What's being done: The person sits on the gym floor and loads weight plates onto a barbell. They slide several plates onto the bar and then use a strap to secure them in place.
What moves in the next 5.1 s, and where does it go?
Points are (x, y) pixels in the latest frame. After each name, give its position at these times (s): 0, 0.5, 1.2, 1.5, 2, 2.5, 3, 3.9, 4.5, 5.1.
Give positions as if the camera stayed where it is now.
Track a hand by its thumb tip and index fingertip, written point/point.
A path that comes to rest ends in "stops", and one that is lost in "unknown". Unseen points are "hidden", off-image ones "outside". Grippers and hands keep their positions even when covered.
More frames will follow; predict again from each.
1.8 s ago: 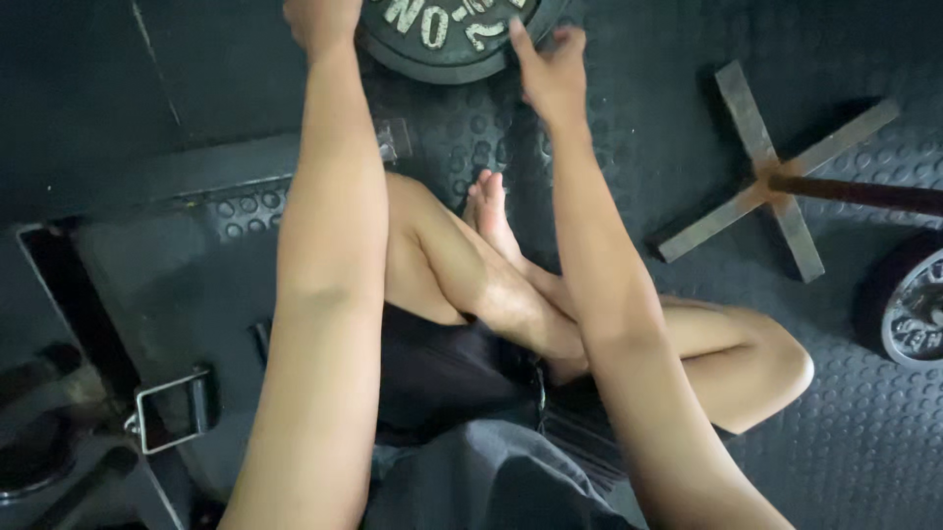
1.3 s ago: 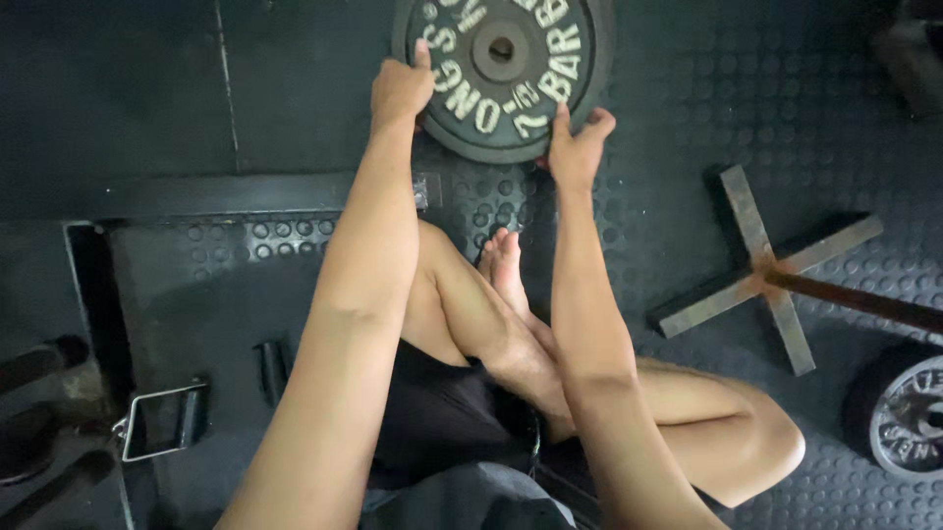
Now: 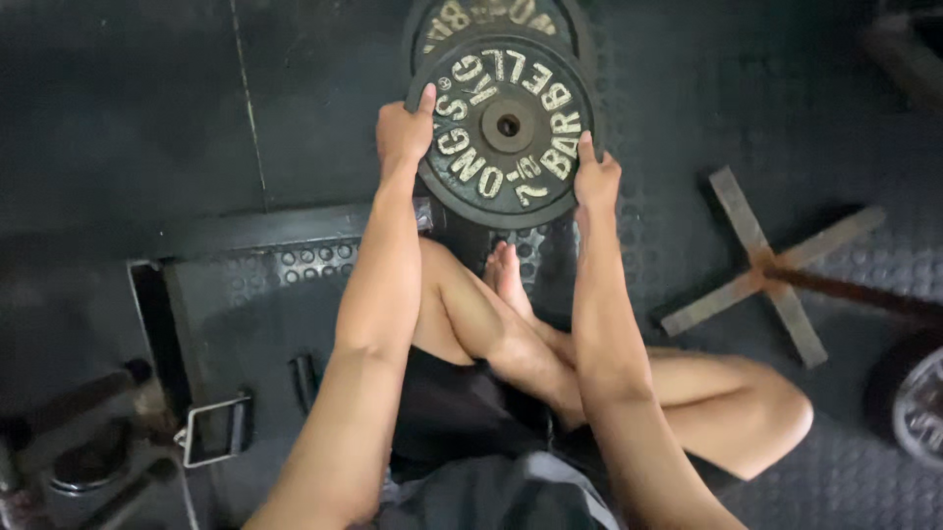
7.5 kg weight plate with white lettering: (507, 127) (669, 327) outside outside outside outside outside outside outside outside
left hand: (440, 96)/(430, 132) (515, 312)/(525, 300) outside outside outside outside outside (887, 116)/(893, 92) (825, 171)/(825, 142) (798, 198)/(804, 177)
right hand: (587, 139)/(587, 152) (770, 322)/(754, 322) outside outside outside outside outside (931, 329)/(918, 324) outside outside

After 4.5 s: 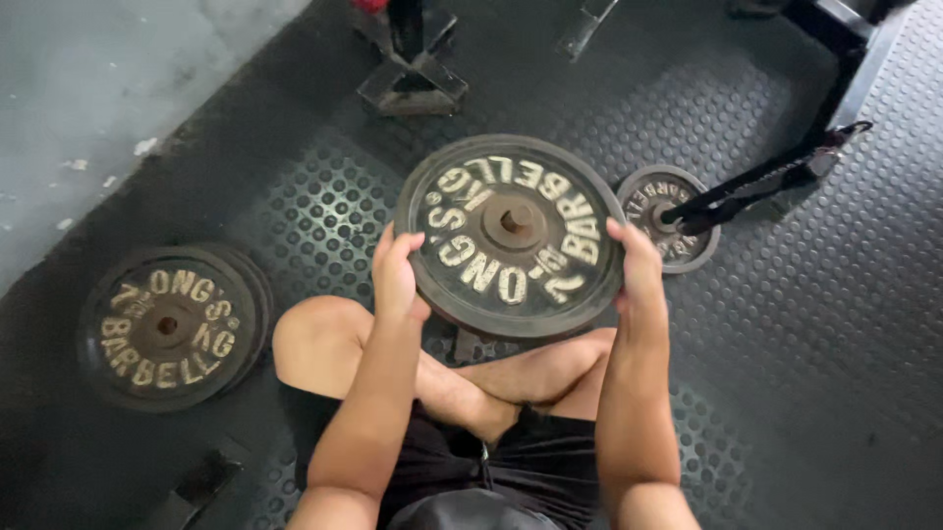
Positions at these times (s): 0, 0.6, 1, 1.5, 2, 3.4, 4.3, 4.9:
7.5 kg weight plate with white lettering: (513, 231) (507, 236) (501, 236) (502, 237) (501, 239) (494, 249) stops
left hand: (422, 246)/(412, 225) (428, 269)/(420, 254) (432, 212)/(431, 193) (411, 238)/(419, 240) (411, 239)/(414, 248) (421, 221)/(411, 231) (418, 242)/(398, 250) (424, 219)/(401, 227)
right hand: (609, 226)/(606, 225) (597, 220)/(603, 215) (575, 288)/(574, 294) (585, 247)/(581, 244) (578, 248)/(571, 251) (562, 292)/(559, 300) (567, 276)/(565, 281) (552, 293)/(551, 296)

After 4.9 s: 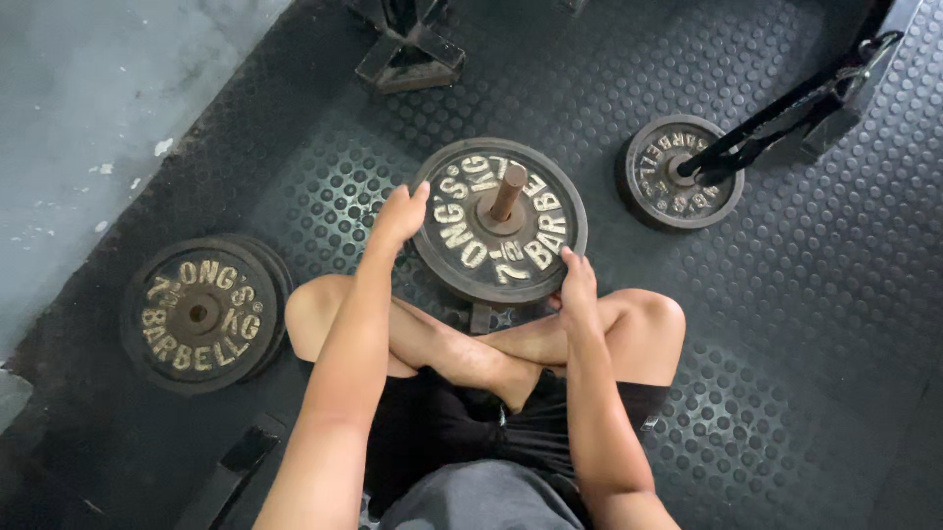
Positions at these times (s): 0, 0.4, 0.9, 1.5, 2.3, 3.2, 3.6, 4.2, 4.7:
7.5 kg weight plate with white lettering: (500, 218) (502, 221) (497, 228) (494, 227) (499, 229) (493, 235) (492, 237) (497, 228) (469, 225)
rusty loading post with cross-shaped base: (505, 199) (505, 199) (505, 199) (505, 199) (505, 199) (505, 199) (505, 199) (508, 208) (478, 200)
left hand: (429, 189)/(409, 200) (428, 241)/(426, 259) (436, 189)/(421, 204) (426, 241)/(419, 261) (439, 253)/(439, 277) (435, 239)/(432, 266) (436, 237)/(425, 261) (539, 220)/(521, 206) (507, 207)/(490, 188)
right hand: (565, 256)/(566, 261) (584, 209)/(584, 214) (546, 274)/(545, 285) (564, 223)/(563, 235) (565, 223)/(564, 233) (552, 250)/(548, 275) (548, 261)/(550, 283) (482, 197)/(505, 219) (460, 174)/(474, 201)

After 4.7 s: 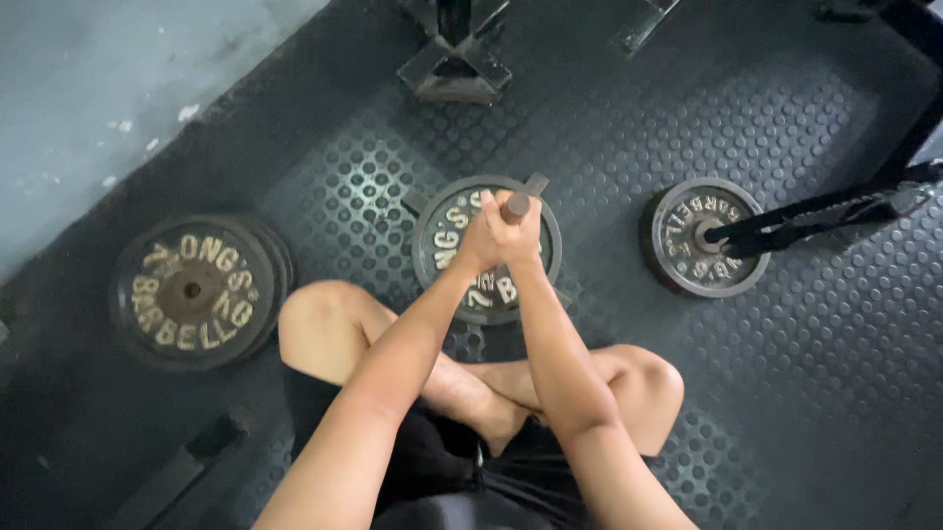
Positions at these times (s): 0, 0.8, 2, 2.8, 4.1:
7.5 kg weight plate with white lettering: (486, 250) (473, 300) stops
7.5 kg weight plate with yellowed lettering: (192, 290) (192, 290) (183, 302) (223, 314) (209, 334)
rusty loading post with cross-shaped base: (501, 231) (521, 236) (535, 218) stops
left hand: (528, 239)/(513, 215) (374, 341)/(390, 332) (161, 371)/(155, 384) (175, 365)/(173, 391) (105, 424)/(130, 415)
right hand: (486, 201)/(497, 232) (503, 209)/(517, 225) (247, 319)/(269, 290) (268, 310)/(299, 296) (271, 284)/(279, 285)

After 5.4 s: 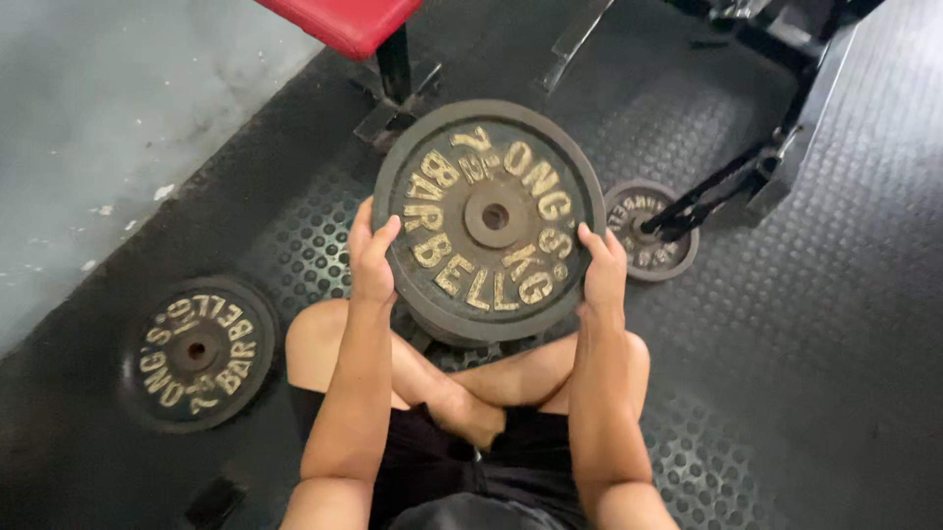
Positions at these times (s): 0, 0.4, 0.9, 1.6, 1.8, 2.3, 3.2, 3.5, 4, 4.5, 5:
7.5 kg weight plate with yellowed lettering: (491, 219) (491, 238) (487, 237) (485, 238) (484, 245) (482, 248) (477, 260) (478, 258) (476, 261) stops
left hand: (404, 227)/(398, 200) (407, 242)/(408, 226) (397, 201)/(405, 180) (413, 209)/(405, 213) (401, 219)/(402, 222) (409, 261)/(401, 269) (412, 262)/(400, 268) (415, 240)/(395, 246) (411, 267)/(400, 282) (411, 283)/(399, 293) (412, 256)/(399, 268)
right hand: (579, 230)/(578, 230) (576, 256)/(575, 248) (567, 284)/(567, 276) (561, 280)/(561, 272) (555, 291)/(556, 281) (554, 253)/(556, 243) (547, 279)/(544, 283) (534, 305)/(536, 310) (536, 283)/(533, 289) (537, 274)/(535, 282) (527, 306)/(523, 315)

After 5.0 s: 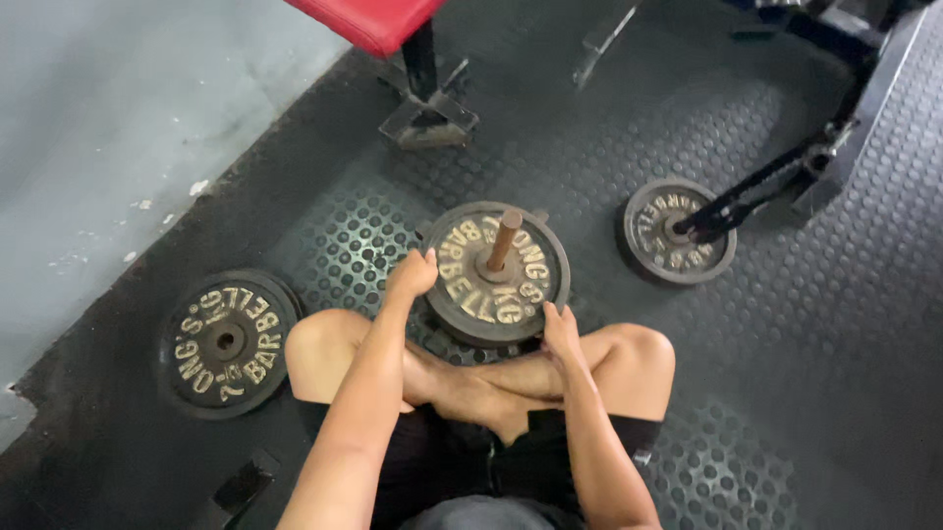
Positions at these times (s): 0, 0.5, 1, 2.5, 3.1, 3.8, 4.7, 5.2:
7.5 kg weight plate with yellowed lettering: (495, 269) (494, 272) (494, 274) (491, 275) (491, 276) (491, 278) (478, 284) (478, 284)
left hand: (433, 258)/(420, 269) (435, 297)/(426, 313) (432, 261)/(417, 277) (520, 340)/(515, 337) (519, 354)/(518, 347) (516, 360)/(518, 345) unknown
right hand: (549, 312)/(545, 321) (555, 273)/(555, 282) (545, 312)/(541, 326) (544, 305)/(544, 321) (543, 313)/(561, 318) (540, 313)/(558, 321) (489, 338)/(515, 320) (478, 350)/(508, 328)

